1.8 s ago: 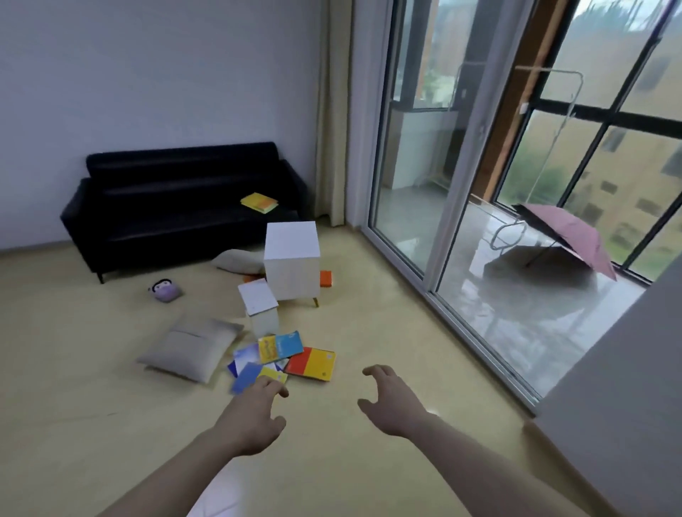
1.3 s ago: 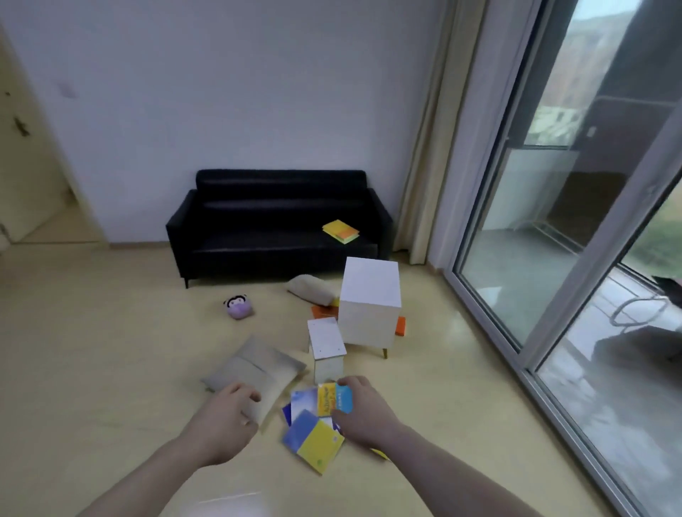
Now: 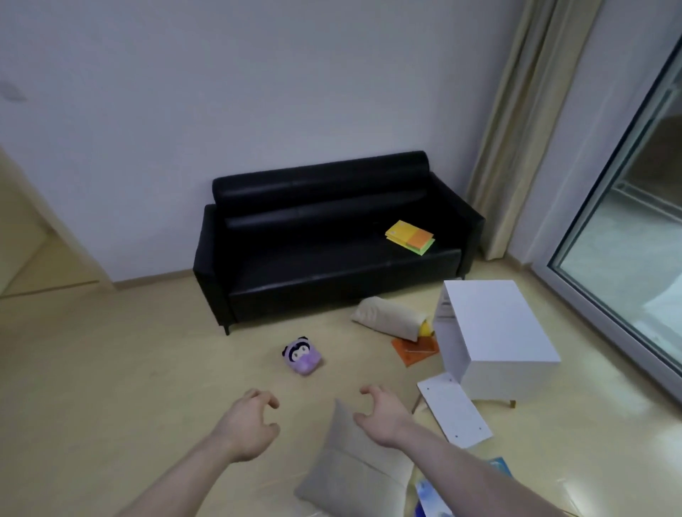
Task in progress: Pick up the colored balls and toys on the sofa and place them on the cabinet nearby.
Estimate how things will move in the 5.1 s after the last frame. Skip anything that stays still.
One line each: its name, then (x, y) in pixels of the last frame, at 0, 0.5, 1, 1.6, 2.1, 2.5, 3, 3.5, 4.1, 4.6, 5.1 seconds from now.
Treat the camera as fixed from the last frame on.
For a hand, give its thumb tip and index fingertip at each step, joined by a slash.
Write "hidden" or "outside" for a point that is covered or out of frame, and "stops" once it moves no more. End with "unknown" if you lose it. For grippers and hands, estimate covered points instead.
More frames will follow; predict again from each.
purple plush toy: (303, 356) (303, 356) (303, 356) (303, 356) (303, 356) (304, 364) (309, 283) (288, 225) (317, 273) (356, 428) outside
left hand: (274, 428)/(277, 409) (223, 338)/(231, 330) (242, 280)/(249, 287) (285, 278)/(284, 280) (298, 327)/(297, 327) (304, 357)/(291, 364) (310, 284)/(307, 281) (289, 224)/(299, 221) (311, 272)/(339, 262) (347, 407)/(403, 404) outside
right hand: (355, 416)/(362, 392) (287, 333)/(299, 323) (294, 292)/(308, 288) (321, 279)/(330, 279) (328, 325)/(334, 325) (330, 349)/(336, 349) (331, 296)/(339, 298) (313, 249)/(327, 251) (313, 313)/(337, 321) outside unknown

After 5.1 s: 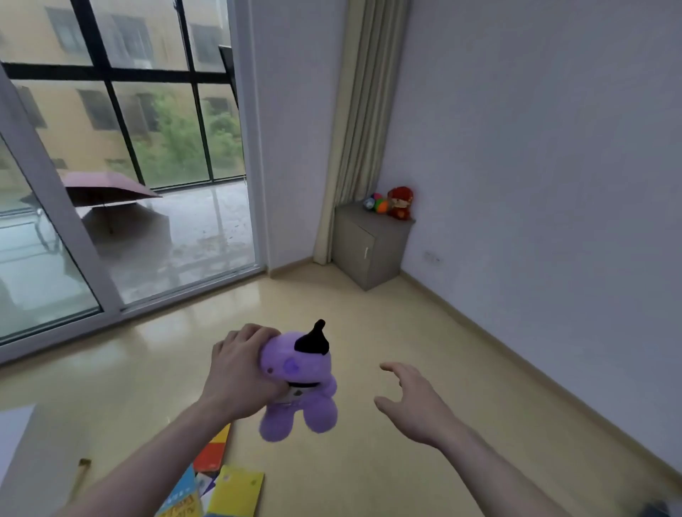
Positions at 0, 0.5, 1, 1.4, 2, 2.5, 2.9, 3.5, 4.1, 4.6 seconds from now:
purple plush toy: (298, 383) (407, 270) (395, 222) (383, 199) (397, 184) (394, 181) (389, 191) (391, 196) (393, 200) (391, 206)
left hand: (288, 386)/(282, 340) (401, 267)/(395, 239) (394, 218)/(382, 199) (382, 192)/(377, 183) (395, 175)/(390, 172) (392, 174)/(388, 171) (386, 187)/(386, 183) (390, 196)/(390, 196) (389, 201)/(390, 198) (385, 209)/(385, 204)
right hand: (378, 400)/(380, 367) (461, 284)/(460, 268) (442, 225)/(438, 214) (426, 201)/(426, 194) (430, 182)/(431, 178) (425, 173)/(425, 170) (416, 173)/(417, 172) stops

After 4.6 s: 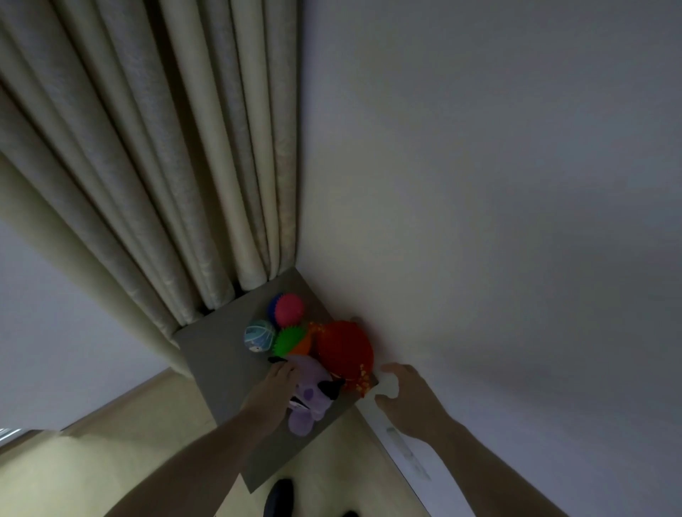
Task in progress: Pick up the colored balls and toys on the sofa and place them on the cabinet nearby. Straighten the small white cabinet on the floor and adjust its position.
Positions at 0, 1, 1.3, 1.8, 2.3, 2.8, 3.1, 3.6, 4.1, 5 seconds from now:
left hand: (285, 417)/(291, 386) outside outside unknown
right hand: (378, 392)/(376, 366) outside/(250, 509) outside unknown

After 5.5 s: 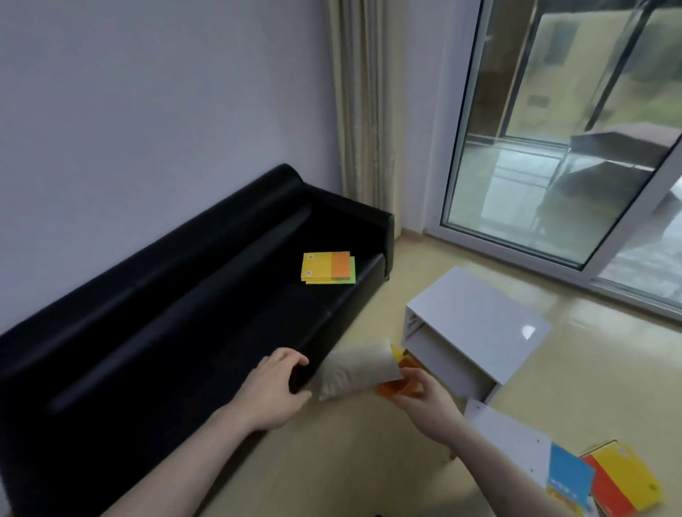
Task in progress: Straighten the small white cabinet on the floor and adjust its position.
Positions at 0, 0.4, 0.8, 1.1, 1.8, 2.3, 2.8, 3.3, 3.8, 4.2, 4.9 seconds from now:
small white cabinet: (472, 333) (472, 333) (472, 333) (472, 333) (472, 333) (472, 333) (476, 330) (477, 326) (468, 290) (461, 271) (455, 251)
left hand: (311, 389)/(311, 358) (352, 316)/(351, 295) (374, 276)/(375, 263) (382, 257)/(385, 249) (400, 276)/(402, 269) (413, 275)/(419, 266) (431, 314)/(432, 287) (436, 307)/(434, 279) (436, 284)/(427, 262) (433, 269)/(423, 249) (429, 253)/(421, 234)
right hand: (391, 395)/(399, 369) (425, 328)/(432, 311) (440, 301)/(450, 292) (436, 279)/(446, 273) (457, 303)/(464, 298) (480, 317)/(491, 315) (471, 342)/(507, 342) (468, 333)/(511, 326) (471, 299)/(504, 289) (467, 281)/(495, 269) (463, 261)/(488, 253)

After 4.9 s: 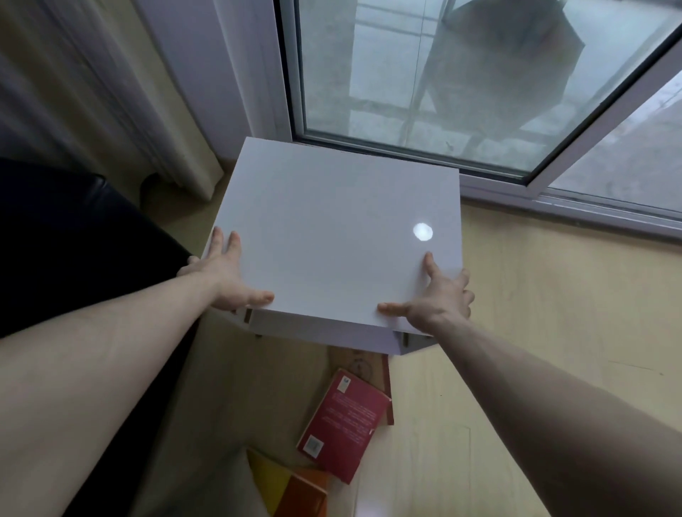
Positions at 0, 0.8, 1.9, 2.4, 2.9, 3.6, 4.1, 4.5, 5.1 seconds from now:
small white cabinet: (341, 240) (332, 207) (330, 213) (325, 229) stops
small white stool: outside outside outside outside outside outside outside (256, 422) (264, 421)
left hand: (272, 295)/(233, 229) (264, 245)/(228, 184) (265, 268)/(246, 237) outside outside outside (212, 504)/outside (160, 406)/(169, 442) (184, 406)/(193, 419)
right hand: (375, 303)/(430, 250) (358, 257)/(411, 213) (374, 278)/(400, 253) outside outside outside (274, 487)/(299, 501) (308, 440)/(320, 435) (306, 452)/(316, 439)

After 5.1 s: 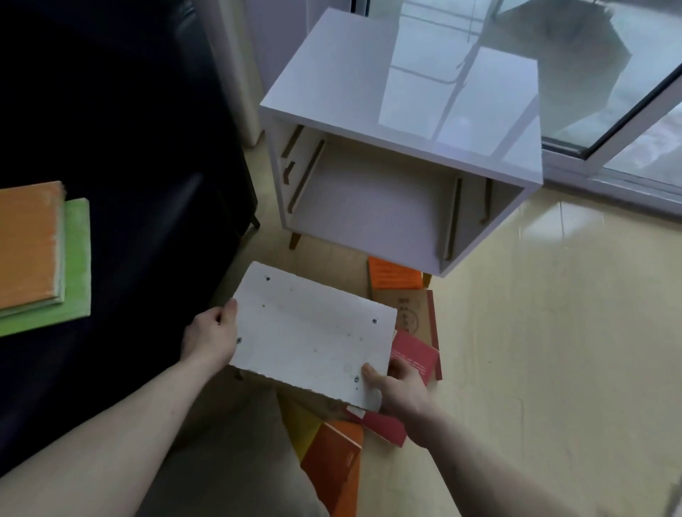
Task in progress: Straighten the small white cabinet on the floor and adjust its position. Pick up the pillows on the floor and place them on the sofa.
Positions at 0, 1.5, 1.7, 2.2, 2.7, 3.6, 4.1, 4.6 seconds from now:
small white stool: (312, 335) (330, 352) (332, 342) (319, 337) (318, 340) (326, 337) stops
red book: (405, 373) (405, 373) (405, 373) (418, 381) (419, 392) (470, 458) stops
brown book: (409, 318) (409, 318) (409, 318) (409, 318) (421, 326) (497, 405) stops
small beige pillow: (229, 464) (229, 464) (229, 464) (229, 464) (229, 464) outside outside hidden
left hand: (232, 296)/(236, 320) (277, 340)/(251, 311) (343, 318)/(325, 272) (367, 316)/(340, 292) (361, 318)/(339, 296) outside/(214, 483) outside unknown
right hand: (363, 367)/(370, 360) (389, 384)/(394, 374) (393, 365)/(395, 356) (431, 334)/(447, 336) (418, 373)/(424, 375) outside/(336, 489) outside unknown

